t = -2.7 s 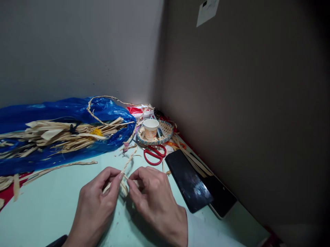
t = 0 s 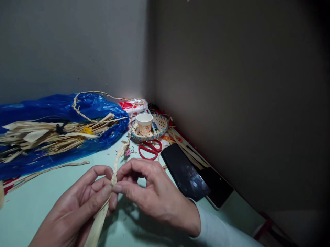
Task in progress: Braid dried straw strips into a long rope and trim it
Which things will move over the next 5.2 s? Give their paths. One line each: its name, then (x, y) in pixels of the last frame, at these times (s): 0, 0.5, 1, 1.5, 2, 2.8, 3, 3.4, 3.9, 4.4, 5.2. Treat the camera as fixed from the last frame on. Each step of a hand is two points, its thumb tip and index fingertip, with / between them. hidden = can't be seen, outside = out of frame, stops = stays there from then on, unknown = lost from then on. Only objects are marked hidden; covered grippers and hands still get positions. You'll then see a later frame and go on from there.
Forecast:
braided straw rope: (117, 163) (129, 159) (119, 158) (113, 159) (104, 156) (111, 157) (111, 156) (124, 157) (124, 164) (77, 156) (73, 154)
pink binder clip: (127, 152) (127, 152) (127, 152) (127, 152) (127, 152) (127, 152) (127, 152) (127, 152) (127, 152) (116, 153) (111, 151)
right hand: (111, 186)/(115, 187) (122, 179)/(126, 181) (121, 175)/(122, 181) (118, 175)/(117, 184) (117, 189)/(113, 192) (119, 189)/(118, 198) (116, 195)/(117, 202) (115, 172)/(120, 177) (118, 174)/(116, 187) (125, 158)/(124, 154) (113, 148)/(121, 152)

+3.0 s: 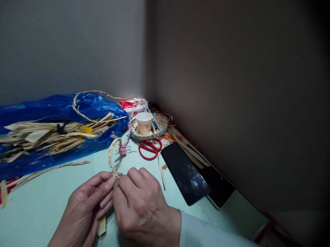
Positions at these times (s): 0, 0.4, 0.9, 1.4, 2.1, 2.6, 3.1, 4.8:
braided straw rope: (110, 155) (123, 157) (123, 163) (76, 155) (74, 154) (71, 161) hidden hidden
pink binder clip: (123, 150) (123, 150) (123, 150) (115, 152) (110, 150) (107, 149) (113, 128) (113, 161)
left hand: (127, 189)/(114, 177) (123, 183)/(119, 184) unknown
right hand: (115, 194)/(116, 201) (114, 172)/(119, 176) (117, 173)/(115, 187) (125, 157)/(124, 153) (113, 148)/(121, 151) (109, 149)/(113, 154) (113, 132)/(118, 127) (117, 163)/(130, 153)

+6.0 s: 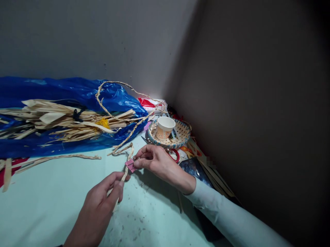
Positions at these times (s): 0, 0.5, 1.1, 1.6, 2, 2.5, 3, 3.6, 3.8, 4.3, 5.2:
braided straw rope: (121, 152) (119, 145) (118, 147) (117, 146) (118, 148) (119, 145) (126, 147) (130, 147) (131, 148) stops
pink binder clip: (130, 165) (129, 157) (131, 163) (128, 158) (128, 167) (128, 159) (133, 160) stops
left hand: (127, 176)/(128, 179) (133, 171)/(130, 180) (137, 180)/(130, 190) (132, 169)/(130, 180) (134, 178)/(132, 196) (135, 174)/(131, 189) (137, 176)/(134, 182) (131, 176)/(130, 182) (131, 175)/(129, 182) (134, 174)/(131, 176) (132, 175)/(124, 182)
right hand: (132, 163)/(136, 160) (131, 152)/(131, 160) (135, 159)/(131, 162) (132, 153)/(126, 156) (136, 161)/(128, 154) (135, 156)/(131, 146) (133, 174)/(133, 180) (135, 178)/(131, 181) (134, 178)/(133, 177) (135, 181)/(132, 179) (139, 180)/(136, 187)

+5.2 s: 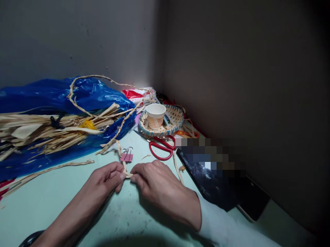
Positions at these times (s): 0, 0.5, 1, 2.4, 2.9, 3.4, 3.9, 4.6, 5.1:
left hand: (128, 172)/(122, 181) (131, 173)/(121, 188) (127, 177)/(121, 191) (125, 201)/(132, 194) (125, 193)/(129, 191) (132, 186)/(125, 190) (129, 184)/(124, 194) (130, 188)/(126, 193) (125, 188)/(122, 198)
right hand: (135, 175)/(134, 183) (128, 190)/(129, 194) (123, 193)/(125, 194) (133, 179)/(130, 189) (133, 181)/(130, 189) (134, 181)/(135, 193) (129, 207)/(127, 206) (128, 182)/(129, 199) (130, 185)/(131, 192)

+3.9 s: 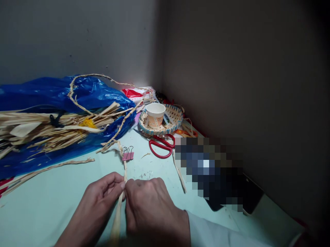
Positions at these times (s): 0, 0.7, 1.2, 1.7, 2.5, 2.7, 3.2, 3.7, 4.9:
left hand: (130, 181)/(125, 191) (131, 184)/(127, 190) (127, 185)/(123, 194) (124, 199)/(133, 198) (130, 184)/(124, 197) (133, 186)/(126, 198) (132, 190)/(131, 189) (128, 187)/(125, 207) (124, 177)/(124, 174)
right hand: (131, 203)/(128, 202) (129, 179)/(130, 195) (131, 182)/(132, 189) (130, 180)/(128, 189) (133, 193)/(129, 198) (127, 198)/(124, 203) (129, 185)/(130, 191) (132, 186)/(133, 197) (131, 184)/(129, 196)

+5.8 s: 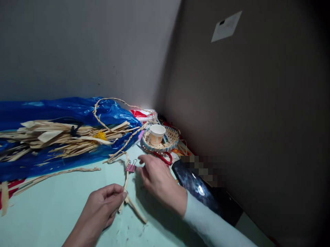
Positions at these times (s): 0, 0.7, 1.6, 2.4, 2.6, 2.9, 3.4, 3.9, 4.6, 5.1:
braided straw rope: (127, 159) (122, 157) (102, 159) (132, 159) (131, 159) (127, 160) (128, 151) (133, 182) (103, 177) (112, 168)
pink binder clip: (131, 168) (127, 168) (125, 168) stops
left hand: (132, 193)/(126, 198) (119, 181)/(113, 189) (93, 157)/(90, 155) (131, 201)/(127, 198) (138, 202)/(135, 203) (147, 177)/(146, 174) (129, 159)/(134, 166) (116, 149)/(125, 155) (84, 157)/(82, 156) (103, 167)/(119, 164)
right hand: (139, 171)/(136, 168) (132, 166)/(131, 167) (128, 170)/(130, 162) (114, 220)/(109, 217) (133, 207)/(124, 220) (144, 208)/(150, 232) (142, 203)/(138, 230) (142, 193)/(143, 218) (133, 198)/(141, 216) (138, 190)/(143, 211)

